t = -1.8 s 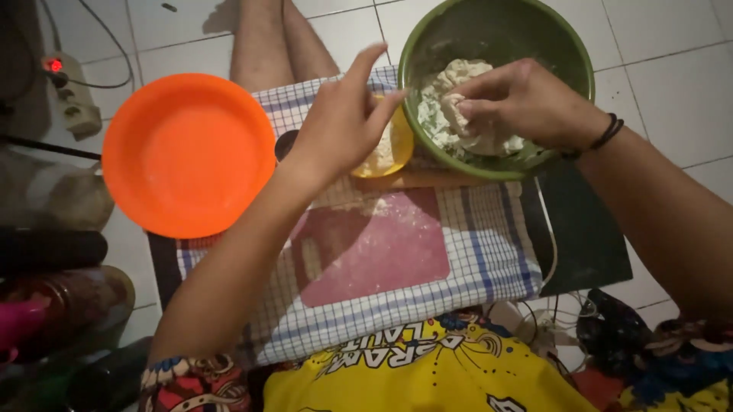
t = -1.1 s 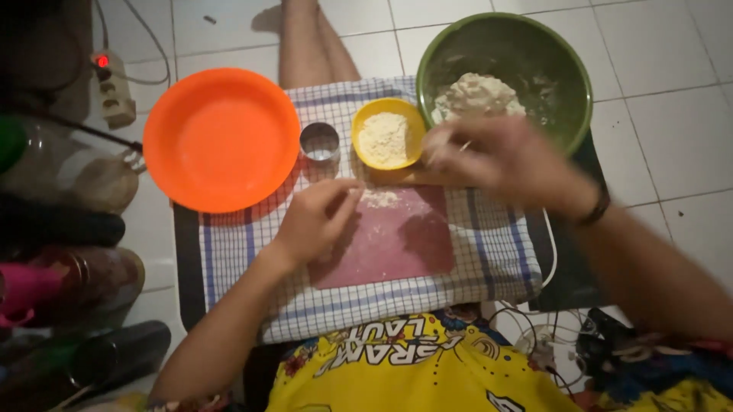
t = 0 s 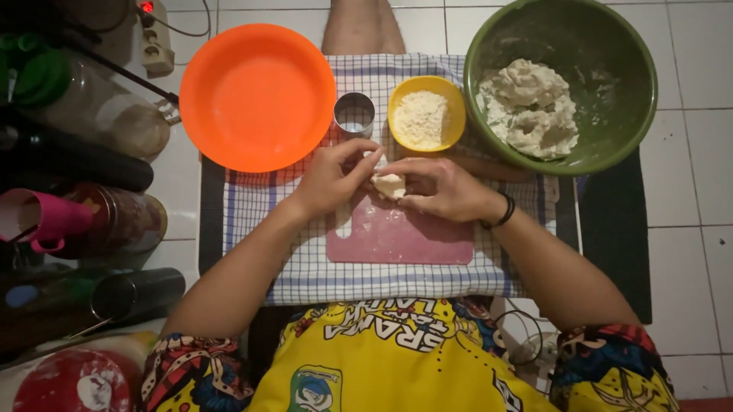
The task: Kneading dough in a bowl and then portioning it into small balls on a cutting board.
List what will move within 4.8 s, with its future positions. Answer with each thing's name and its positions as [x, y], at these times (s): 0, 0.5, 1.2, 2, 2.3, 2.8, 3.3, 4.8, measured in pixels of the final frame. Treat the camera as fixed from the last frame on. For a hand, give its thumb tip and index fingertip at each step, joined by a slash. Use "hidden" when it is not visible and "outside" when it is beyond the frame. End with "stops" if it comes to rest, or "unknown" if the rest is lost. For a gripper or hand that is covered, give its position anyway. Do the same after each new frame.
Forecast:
small dough piece: [389, 185] [392, 188] [392, 183] [399, 183] [400, 192] [419, 193] hidden [413, 216]
right hand: [403, 204]/[382, 172] [395, 204]/[382, 186] [400, 208]/[383, 185] [395, 209]/[381, 176] [378, 210]/[365, 191] [395, 211]/[387, 198] [401, 197]/[392, 195] [408, 194]/[394, 198]

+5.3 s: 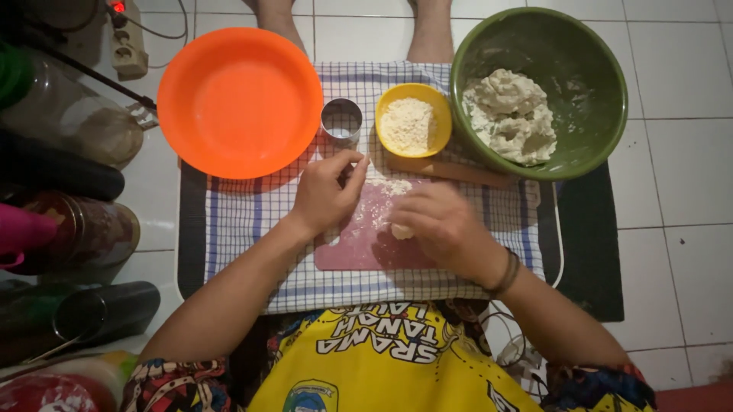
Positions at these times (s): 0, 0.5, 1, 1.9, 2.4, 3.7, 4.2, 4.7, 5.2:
green mixing bowl with dough: [538, 94] [544, 87] [543, 73] [537, 78] stops
orange plastic bowl: [240, 103] [240, 103] [240, 103] [237, 106] [231, 96] stops
left hand: [365, 163]/[368, 164] [368, 165]/[369, 168] [367, 163]/[367, 166] [303, 163]/[293, 131] [297, 149]/[290, 135] [368, 195]/[373, 175] [348, 181]/[350, 175] [341, 179]/[343, 183] [346, 177]/[346, 170]
right hand: [406, 220]/[388, 220] [492, 153]/[487, 137] [493, 137]/[489, 124] [381, 178]/[366, 150] [375, 148]/[357, 132] [414, 188]/[415, 188] [447, 190]/[430, 176] [443, 193]/[428, 174] [430, 210]/[418, 193]

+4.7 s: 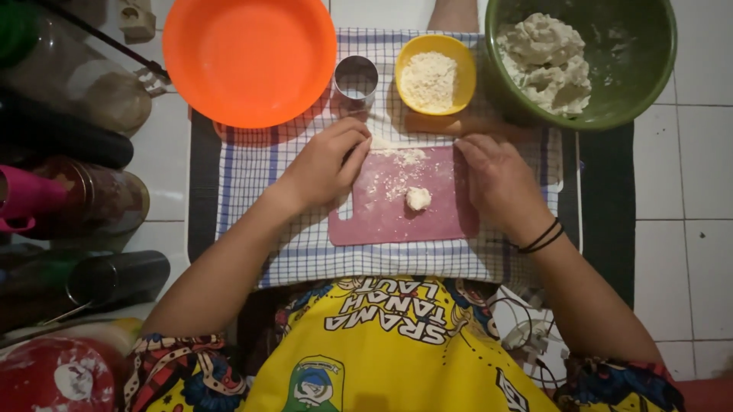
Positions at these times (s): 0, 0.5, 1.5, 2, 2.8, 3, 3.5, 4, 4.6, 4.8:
small dough piece: [418, 199] [418, 199] [393, 186] [386, 188] [375, 191] [372, 191] hidden hidden hidden [391, 184]
right hand: [471, 166]/[455, 146] [456, 183]/[445, 164] [395, 195]/[386, 186] [393, 216]/[380, 192] [386, 211]/[368, 198] [386, 204]/[372, 198] [399, 190]/[383, 183] [416, 187]/[392, 174] [436, 181]/[415, 166] [411, 199]/[389, 186]

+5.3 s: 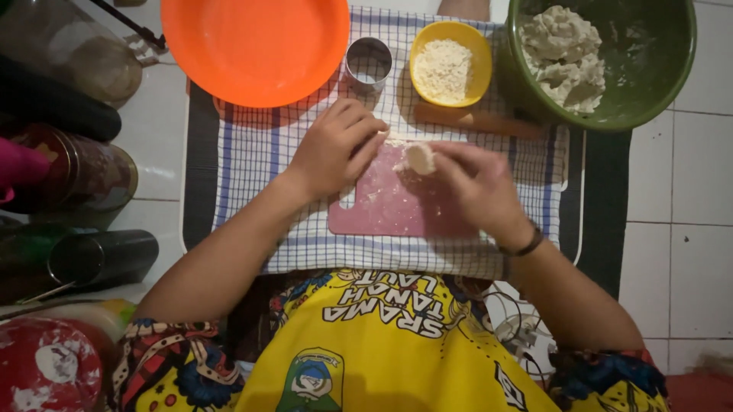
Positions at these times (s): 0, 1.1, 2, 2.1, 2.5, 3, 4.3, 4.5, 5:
small dough piece: [419, 159] [428, 140] [411, 137] [410, 137] [402, 135] [394, 131] [374, 115] [377, 120] [382, 131]
left hand: [382, 137]/[385, 131] [390, 137]/[393, 130] [388, 134]/[391, 129] [388, 135]/[391, 129] [408, 161]/[413, 121] [390, 135]/[379, 122] [385, 114]/[382, 104] [386, 115]/[381, 105] [386, 122]/[378, 117]
right hand: [433, 159]/[425, 146] [422, 138]/[415, 122] [499, 87]/[486, 153] [493, 93]/[486, 153] [440, 113]/[414, 90] [417, 136]/[401, 117] [429, 177]/[421, 158] [415, 210]/[409, 170] [416, 169]/[416, 139]

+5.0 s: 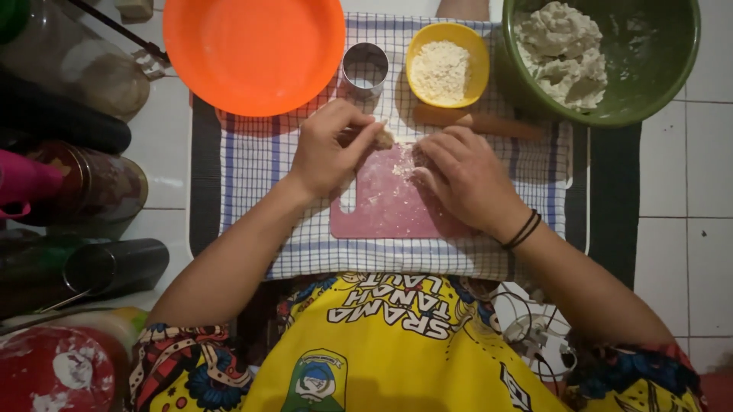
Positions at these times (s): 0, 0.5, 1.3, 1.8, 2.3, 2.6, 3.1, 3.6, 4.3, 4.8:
small dough piece: [383, 137] [402, 132] [385, 136] [371, 136] [352, 137] [369, 128] [380, 129] [361, 116] [359, 114] [367, 113]
left hand: [386, 128]/[378, 123] [390, 133]/[389, 119] [368, 122]/[376, 111] [352, 114]/[371, 110] [329, 101]/[355, 91] [330, 103]/[352, 94] [378, 130]/[377, 111] [373, 119]/[368, 105] [368, 114]/[363, 99] [375, 114]/[370, 100]
right hand: [417, 173]/[417, 144] [423, 137]/[420, 125] [412, 145]/[398, 141] [383, 156]/[377, 145] [367, 156]/[359, 144] [381, 137]/[374, 126] [407, 123]/[394, 113] [386, 231]/[373, 179] [387, 258]/[368, 197] [416, 227]/[411, 160]

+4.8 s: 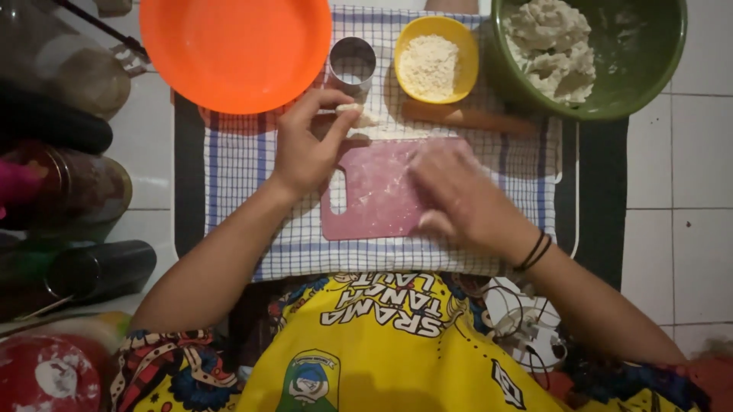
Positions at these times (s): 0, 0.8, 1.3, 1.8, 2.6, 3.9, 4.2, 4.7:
small dough piece: [357, 114] [357, 120] [355, 120] [357, 121] [386, 133] [398, 126] [394, 127] hidden
left hand: [366, 115]/[361, 102] [362, 116]/[360, 109] [360, 116]/[358, 110] [362, 118]/[360, 111] [400, 146]/[395, 140] [382, 120]/[375, 134] [384, 124]/[377, 133] [378, 117]/[378, 124]
right hand: [410, 229]/[404, 161] [444, 178]/[450, 128] [445, 181]/[451, 131] [432, 197]/[424, 172] [405, 133]/[388, 118] [418, 119]/[427, 171] [408, 138]/[412, 174] [390, 151]/[367, 128]

